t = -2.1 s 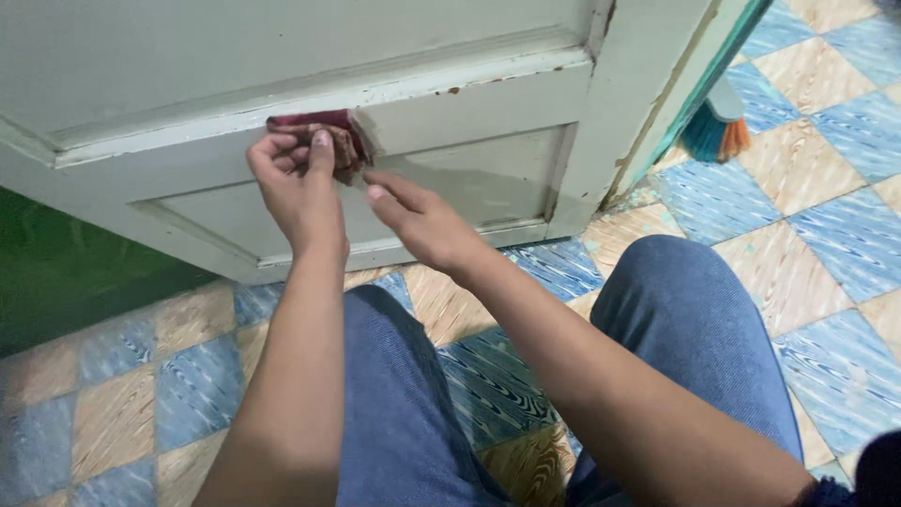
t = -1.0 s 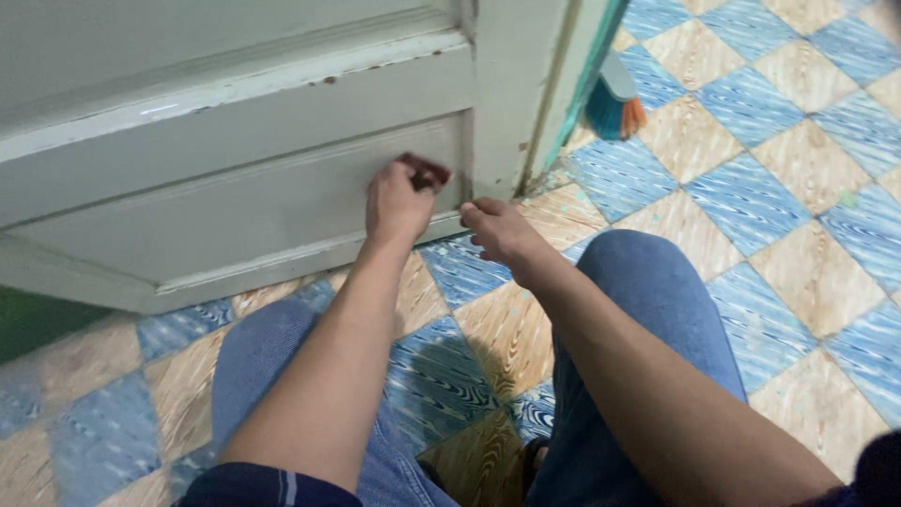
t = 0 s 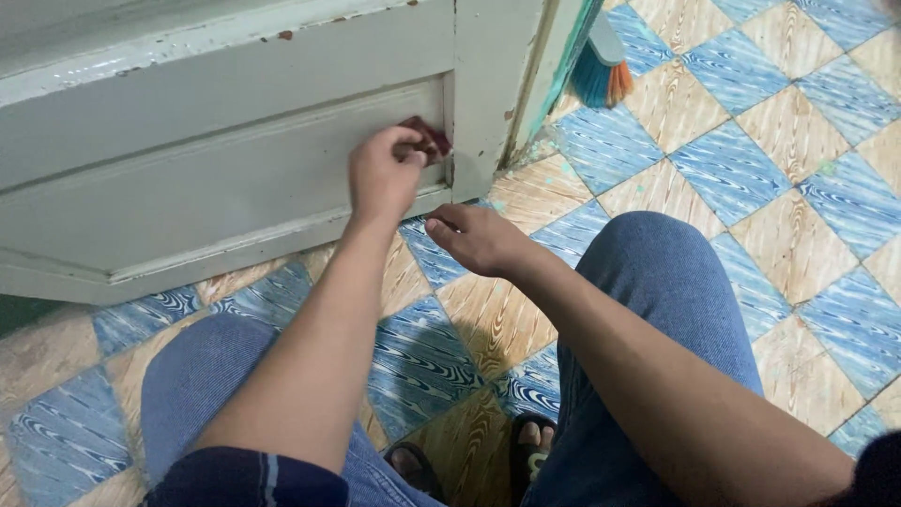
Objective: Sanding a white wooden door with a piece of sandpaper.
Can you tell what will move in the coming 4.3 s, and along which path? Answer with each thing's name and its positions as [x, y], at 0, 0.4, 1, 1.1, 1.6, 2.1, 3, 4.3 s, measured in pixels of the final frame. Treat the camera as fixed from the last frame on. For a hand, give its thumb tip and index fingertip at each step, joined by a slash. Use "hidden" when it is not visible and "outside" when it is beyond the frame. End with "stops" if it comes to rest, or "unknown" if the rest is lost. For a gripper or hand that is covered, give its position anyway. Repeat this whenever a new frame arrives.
reddish-brown folded sandpaper: [427, 141] [422, 172] [290, 218] [312, 211] [427, 177] [355, 203] [401, 220] [417, 83]
left hand: [415, 152]/[411, 138] [422, 192]/[418, 165] [336, 236]/[308, 213] [361, 228]/[327, 206] [456, 235]/[438, 180] [371, 253]/[356, 207] [387, 211]/[393, 212] [372, 119]/[359, 76]
right hand: [428, 224]/[434, 223] [429, 243]/[434, 238] [412, 269]/[413, 258] [420, 269]/[420, 257] [462, 265]/[462, 250] [422, 275]/[421, 261] [468, 276]/[467, 262] [392, 160]/[441, 62]

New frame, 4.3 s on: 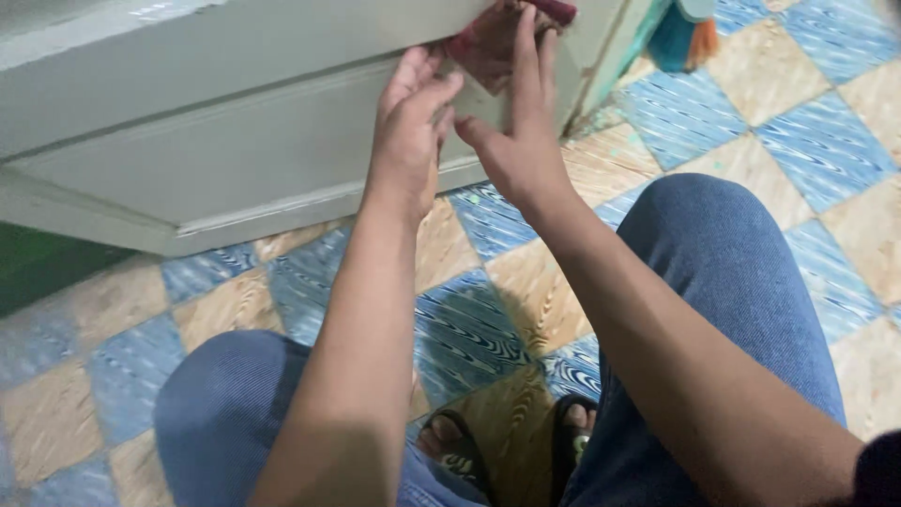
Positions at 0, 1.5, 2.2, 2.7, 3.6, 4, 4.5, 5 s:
reddish-brown folded sandpaper: [500, 39] [360, 173] [550, 101] outside outside [578, 72] [564, 123] [566, 140]
left hand: [452, 78]/[436, 33] [368, 159]/[335, 152] [557, 51]/[575, 19] unknown
right hand: [464, 126]/[530, 16] [465, 233]/[450, 221] [574, 68]/[535, 75] outside [611, 5]/outside [595, 67]/[567, 71] [573, 107]/[549, 104] [555, 135]/[539, 140]

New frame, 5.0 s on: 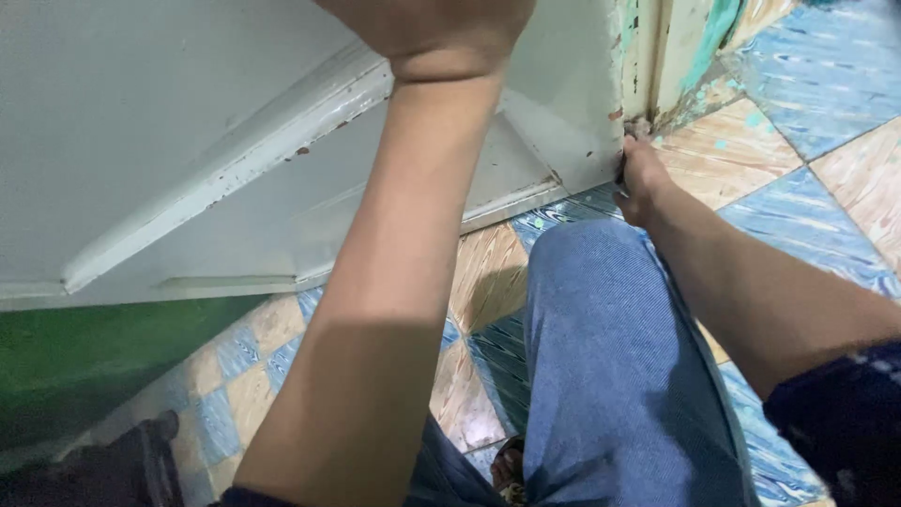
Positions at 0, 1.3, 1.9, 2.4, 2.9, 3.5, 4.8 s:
reddish-brown folded sandpaper: [632, 141] outside hidden hidden hidden hidden outside
right hand: [616, 138]/[598, 145] outside unknown

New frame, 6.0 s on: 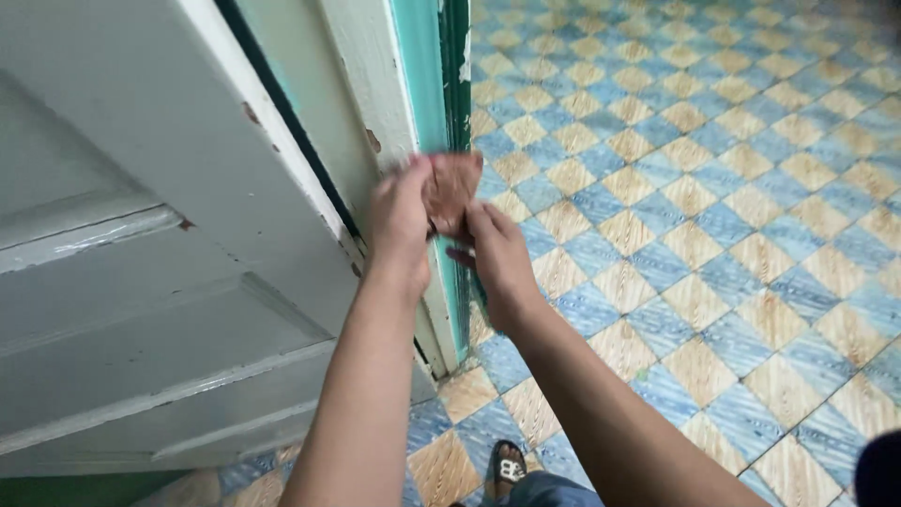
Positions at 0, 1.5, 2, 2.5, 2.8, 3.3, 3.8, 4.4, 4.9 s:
reddish-brown folded sandpaper: [449, 190] [291, 61] [285, 33] outside outside outside [395, 179] [436, 258] [468, 279]
left hand: [419, 159]/[439, 160] [312, 71]/[290, 43] [281, 44]/[268, 8] outside outside outside [442, 199]/[396, 186] [426, 254]/[417, 250] [459, 269]/[462, 259]
right hand: [476, 209]/[454, 213] [297, 47]/[279, 61] [312, 72]/[281, 17] outside outside outside [470, 201]/[451, 187] [476, 240]/[462, 249] [488, 244]/[468, 272]

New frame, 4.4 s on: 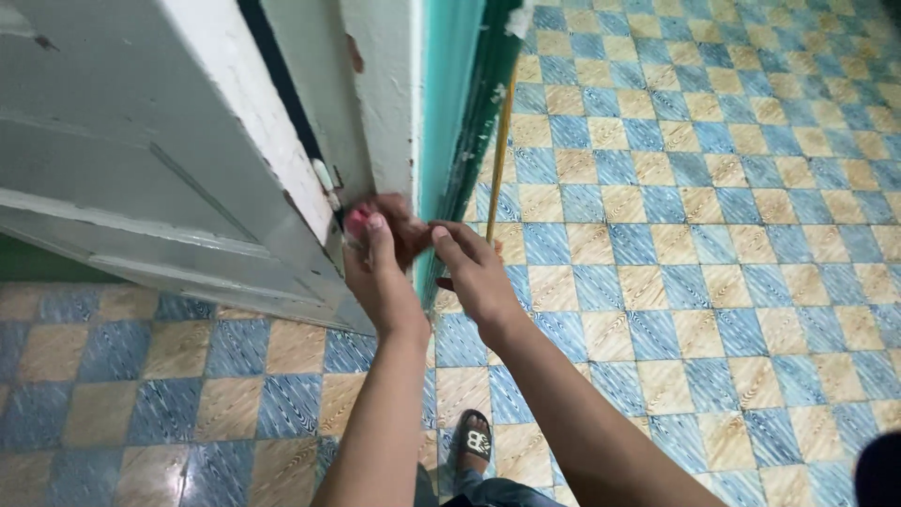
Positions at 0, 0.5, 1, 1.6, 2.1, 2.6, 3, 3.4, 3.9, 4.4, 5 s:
reddish-brown folded sandpaper: [387, 228] [410, 268] [602, 277] outside outside outside outside outside outside outside outside
left hand: [374, 219]/[373, 208] [403, 254]/[416, 242] [596, 263]/[600, 264] outside outside outside outside outside outside outside outside
right hand: [441, 231]/[427, 230] [450, 242]/[418, 260] [638, 261]/[614, 264] outside outside outside outside outside outside outside outside

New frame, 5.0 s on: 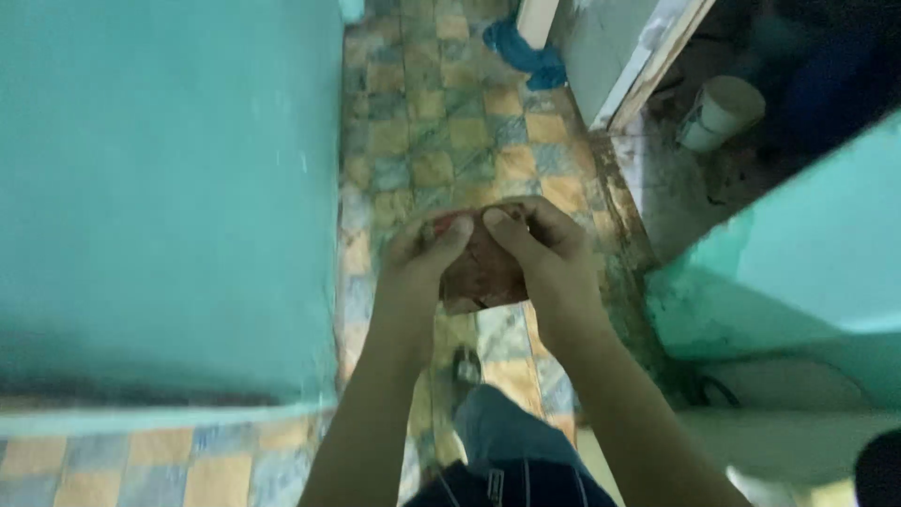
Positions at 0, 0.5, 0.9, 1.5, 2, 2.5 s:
reddish-brown folded sandpaper: [479, 259] outside outside outside outside outside
left hand: [463, 228]/[472, 224] outside outside outside outside outside
right hand: [498, 215]/[490, 219] outside outside outside outside outside

